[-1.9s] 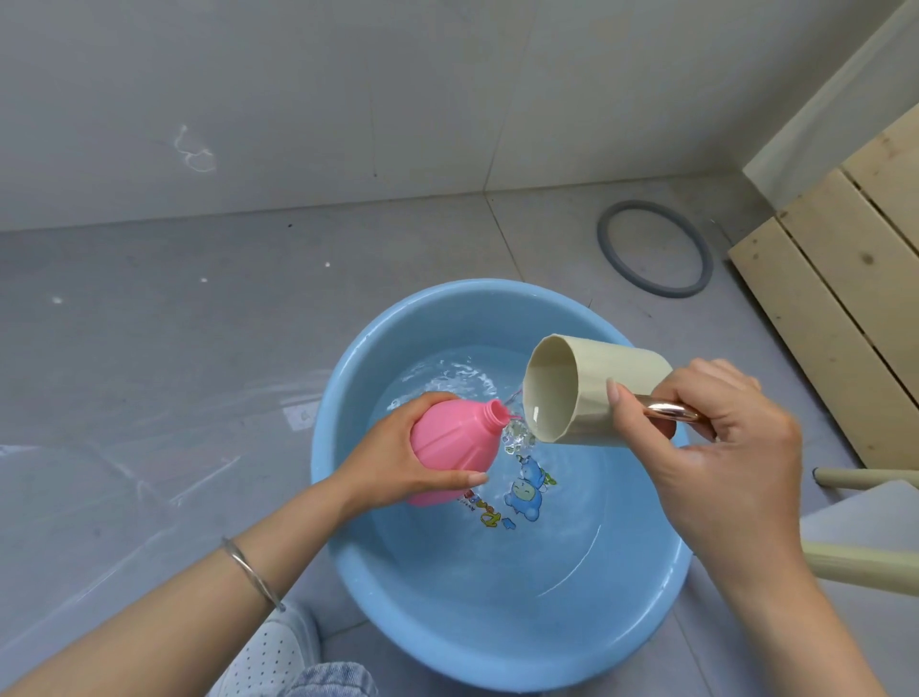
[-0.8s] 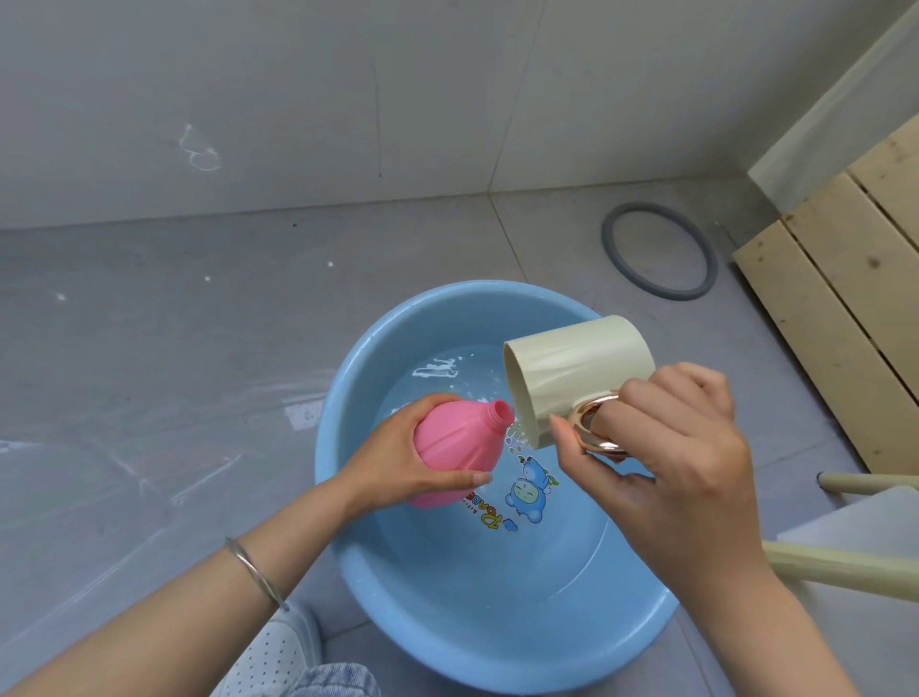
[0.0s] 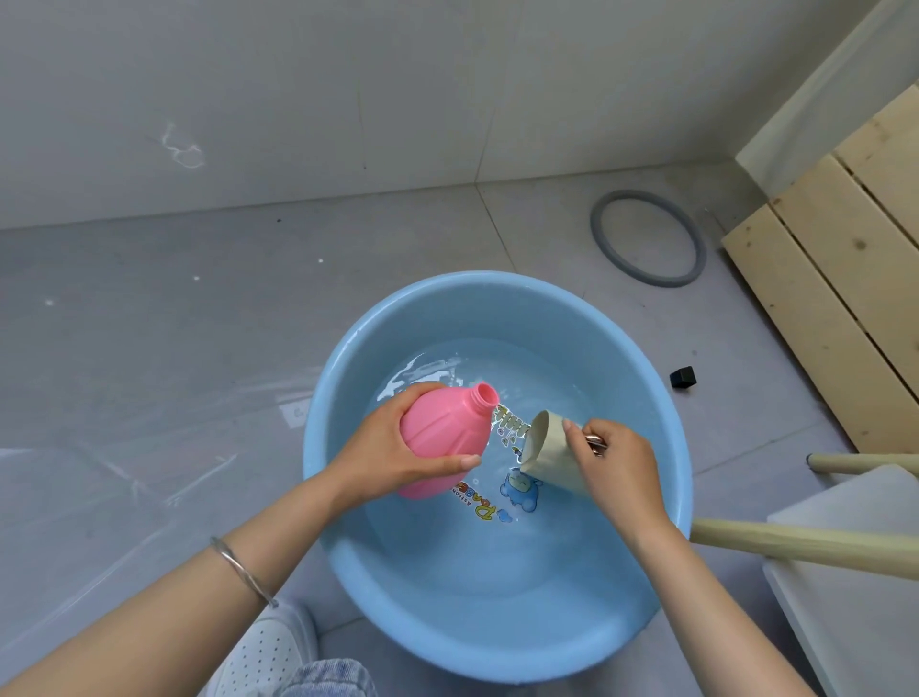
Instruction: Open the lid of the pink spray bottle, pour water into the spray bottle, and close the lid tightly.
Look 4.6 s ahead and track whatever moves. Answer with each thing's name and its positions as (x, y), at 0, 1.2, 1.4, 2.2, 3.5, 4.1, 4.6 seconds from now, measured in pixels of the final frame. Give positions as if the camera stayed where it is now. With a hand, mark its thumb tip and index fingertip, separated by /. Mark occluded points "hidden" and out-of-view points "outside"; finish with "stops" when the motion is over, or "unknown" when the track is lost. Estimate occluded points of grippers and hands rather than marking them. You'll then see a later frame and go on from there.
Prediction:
cream mug with metal ring handle: (560, 454) (568, 406) (569, 401) (580, 380) (574, 378) (553, 462) (549, 448)
right hand: (568, 420)/(596, 458) (627, 383)/(653, 441) (622, 382)/(649, 430) (608, 376)/(660, 431) (584, 378)/(626, 426) (564, 424)/(578, 460) (584, 417)/(591, 457)

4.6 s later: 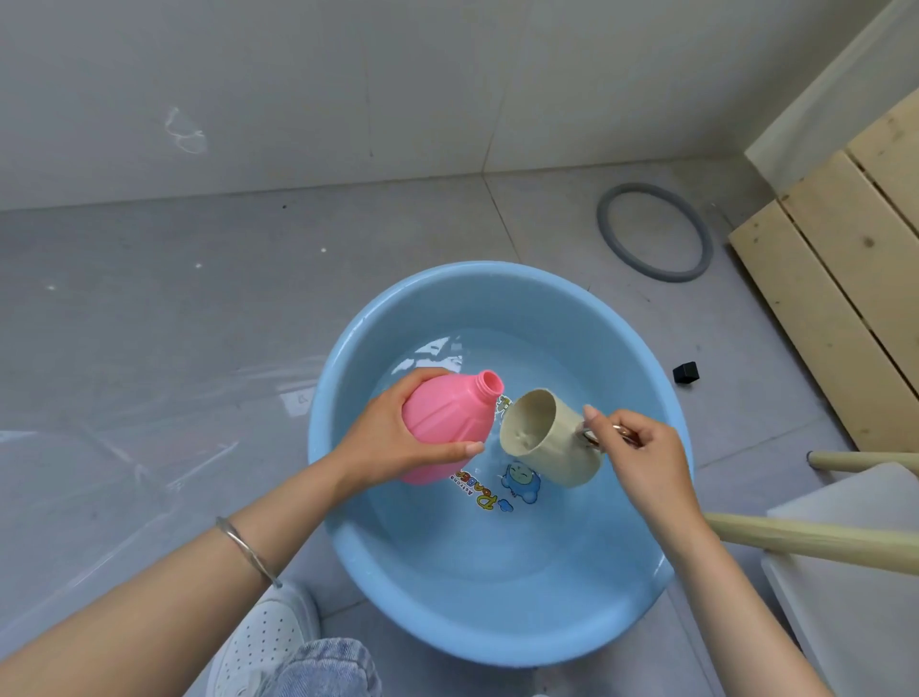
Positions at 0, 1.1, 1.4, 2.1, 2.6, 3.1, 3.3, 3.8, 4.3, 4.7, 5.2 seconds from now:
cream mug with metal ring handle: (551, 437) (570, 363) (573, 357) (587, 337) (575, 363) (561, 453) (555, 454) (556, 428) (567, 377) (568, 365) (573, 353)
right hand: (587, 407)/(593, 447) (604, 360)/(637, 406) (591, 361)/(632, 408) (578, 348)/(617, 406) (600, 357)/(638, 408) (568, 435)/(597, 465) (560, 438)/(588, 466) (602, 403)/(622, 450) (626, 365)/(647, 410) (600, 362)/(637, 413) (581, 357)/(623, 409)

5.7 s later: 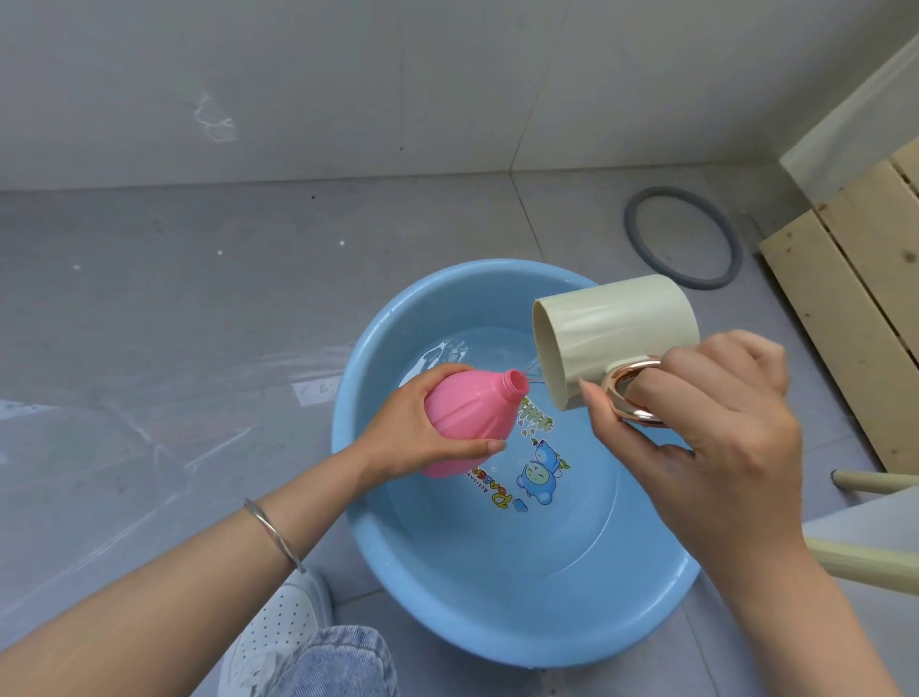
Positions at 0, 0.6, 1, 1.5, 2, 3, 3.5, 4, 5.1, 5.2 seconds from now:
pink spray bottle: (470, 417) (470, 415) (470, 417) (469, 415) (470, 418) (469, 417) (467, 415) (467, 414) (472, 439) (472, 434)
cream mug with metal ring handle: (613, 338) (583, 446) (569, 455) (579, 429) (598, 392) (611, 363) (612, 352) (634, 383) (702, 430) (702, 426)
left hand: (501, 446)/(478, 374) (501, 446)/(477, 375) (502, 448)/(480, 375) (503, 446)/(479, 372) (502, 452)/(477, 379) (502, 450)/(478, 376) (501, 446)/(475, 373) (501, 445)/(473, 373) (490, 483)/(486, 399) (505, 477)/(481, 400)
right hand: (603, 362)/(644, 417) (601, 412)/(628, 457) (569, 430)/(596, 464) (635, 408)/(675, 458) (674, 373)/(691, 431) (636, 359)/(680, 419) (645, 351)/(692, 413) (636, 387)/(677, 438) (719, 428)/(744, 481) (754, 428)/(770, 491)

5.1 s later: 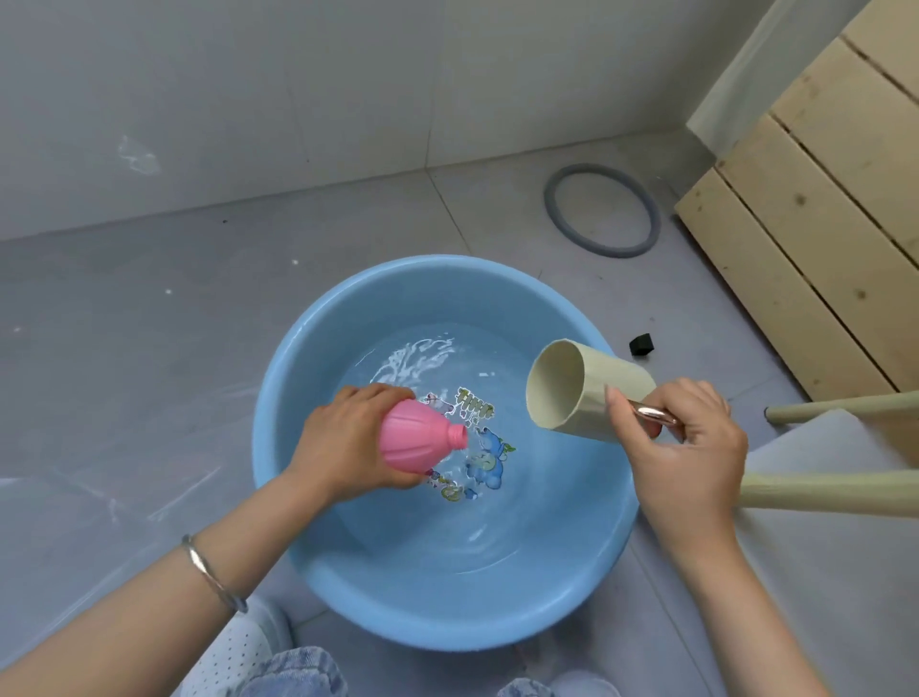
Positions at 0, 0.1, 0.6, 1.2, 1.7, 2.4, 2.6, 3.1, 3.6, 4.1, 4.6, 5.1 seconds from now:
pink spray bottle: (406, 437) (403, 432) (515, 267) hidden hidden hidden hidden hidden hidden hidden hidden hidden
cream mug with metal ring handle: (587, 392) (587, 389) outside hidden outside outside stops
left hand: (429, 477)/(417, 396) (439, 468)/(410, 397) (581, 265)/(520, 199) unknown
right hand: (615, 388)/(644, 434) (644, 382)/(669, 440) outside unknown

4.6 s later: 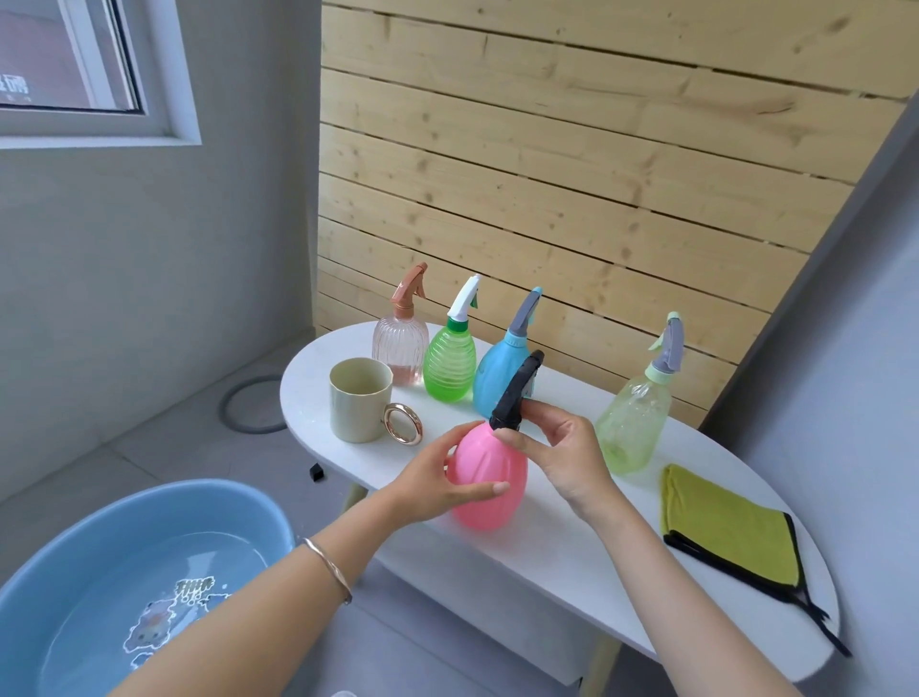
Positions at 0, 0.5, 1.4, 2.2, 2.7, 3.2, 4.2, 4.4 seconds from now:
pink spray bottle: (487, 476) (496, 473) (500, 477) stops
black trigger spray head: (517, 391) (520, 389) (528, 393) (530, 390) (515, 386) (518, 388) (534, 390) (541, 395)
left hand: (505, 488)/(487, 426) (523, 486)/(488, 420) (526, 494)/(491, 431) stops
right hand: (496, 431)/(499, 406) (496, 428)/(501, 404) (500, 425)/(520, 405) (516, 434)/(508, 411) (517, 431)/(511, 403) (513, 433)/(510, 410) (508, 422)/(510, 404) (503, 423)/(515, 407)

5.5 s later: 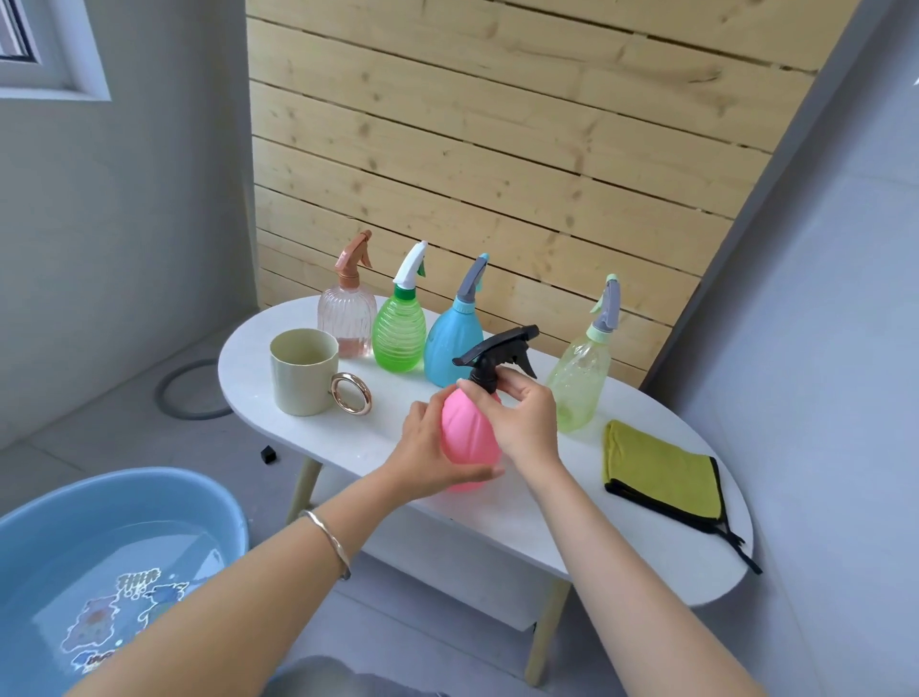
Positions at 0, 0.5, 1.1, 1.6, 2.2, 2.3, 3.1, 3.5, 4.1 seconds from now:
pink spray bottle: (470, 437) (492, 450) (500, 458) (510, 461) (514, 459) (516, 456) stops
black trigger spray head: (497, 355) (532, 371) (537, 375) (549, 382) (551, 376) (553, 376) (553, 376) (564, 391) (564, 391)
left hand: (498, 467)/(457, 386) (502, 467)/(474, 400) (524, 464)/(483, 427) (533, 469)/(504, 420) (522, 458)/(495, 407) (518, 459)/(501, 413) (527, 458)/(491, 425) (531, 459)/(498, 416) (541, 463)/(499, 427)
right hand: (460, 382)/(473, 371) (491, 392)/(507, 386) (501, 402)/(508, 391) (516, 408)/(515, 396) (529, 406)/(530, 382) (533, 406)/(533, 380) (556, 406)/(586, 387) (543, 410)/(564, 388) (536, 402)/(551, 390)

